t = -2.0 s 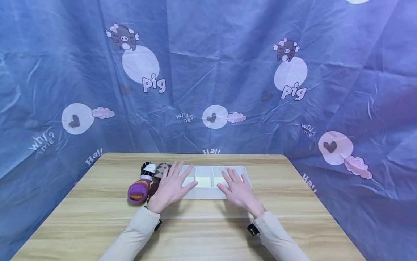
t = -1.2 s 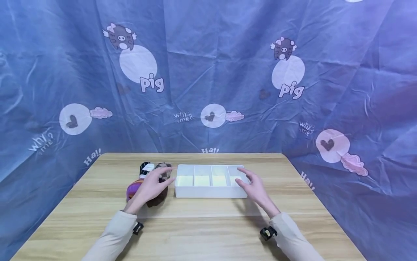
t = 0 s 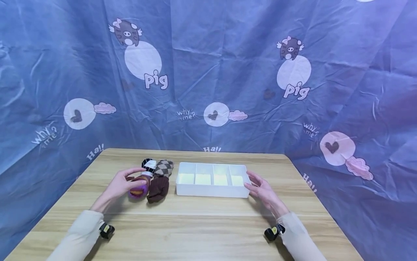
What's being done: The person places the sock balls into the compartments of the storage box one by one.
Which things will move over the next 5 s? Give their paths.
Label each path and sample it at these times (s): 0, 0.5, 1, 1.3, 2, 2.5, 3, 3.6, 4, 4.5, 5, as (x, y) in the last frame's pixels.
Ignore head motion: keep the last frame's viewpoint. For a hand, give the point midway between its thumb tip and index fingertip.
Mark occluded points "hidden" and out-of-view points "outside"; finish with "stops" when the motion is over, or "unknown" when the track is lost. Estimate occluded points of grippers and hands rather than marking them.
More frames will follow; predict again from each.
purple and orange striped sock ball: (139, 187) (139, 187) (138, 187) (137, 187) (138, 182) (141, 174) (152, 167) (165, 166) (176, 168) (186, 170) (185, 172)
left hand: (147, 177) (143, 178) (147, 182) (146, 182) (146, 176) (146, 167) (156, 161) (170, 160) (183, 162) (195, 165) (194, 167)

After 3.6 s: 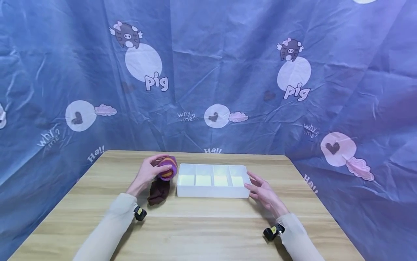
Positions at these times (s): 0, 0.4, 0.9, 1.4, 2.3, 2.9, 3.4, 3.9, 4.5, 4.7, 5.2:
purple and orange striped sock ball: (167, 168) (178, 170) (188, 172) (187, 175) (188, 178) stops
left hand: (171, 162) (184, 164) (196, 167) (195, 169) (191, 170) (175, 170) (166, 172) (163, 178) (166, 185) (167, 188) (168, 190)

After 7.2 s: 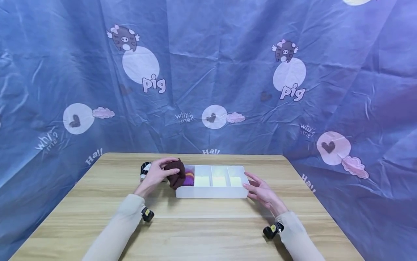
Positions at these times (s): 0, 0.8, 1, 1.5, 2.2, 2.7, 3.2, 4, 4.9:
dark brown sock ball: (175, 173) (191, 173) (194, 172) (201, 173) (203, 174) (203, 176) stops
left hand: (181, 166) (198, 165) (201, 164) (208, 165) (212, 168) (211, 171) (209, 170) (197, 168) (166, 162)

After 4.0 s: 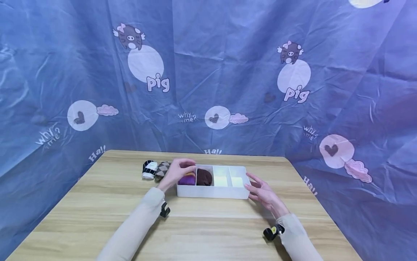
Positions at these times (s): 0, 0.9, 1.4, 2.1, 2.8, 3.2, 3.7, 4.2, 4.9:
black and white sock ball: (149, 170) (149, 170) (149, 170) (149, 170) (150, 171) (151, 170) (158, 162) (172, 160) (194, 163)
left hand: (199, 167) (168, 161) (157, 157) (157, 160) (157, 166) (158, 165) (165, 157) (178, 156) (201, 159)

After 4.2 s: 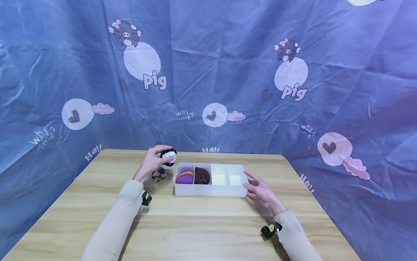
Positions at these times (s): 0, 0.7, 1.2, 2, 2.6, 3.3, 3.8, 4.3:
black and white sock ball: (168, 157) (190, 160) (202, 162) (214, 164) (220, 170) (220, 176) stops
left hand: (175, 153) (197, 157) (209, 159) (221, 160) (227, 164) (221, 167) (213, 164) (203, 165)

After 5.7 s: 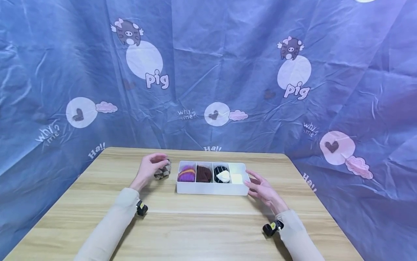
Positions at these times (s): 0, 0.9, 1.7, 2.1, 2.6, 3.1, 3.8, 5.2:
brown argyle sock ball: (163, 169) (163, 169) (163, 169) (163, 169) (163, 169) (166, 159) (182, 156) (216, 163)
left hand: (170, 160) (166, 161) (169, 165) (169, 166) (168, 166) (168, 154) (184, 152) (221, 160)

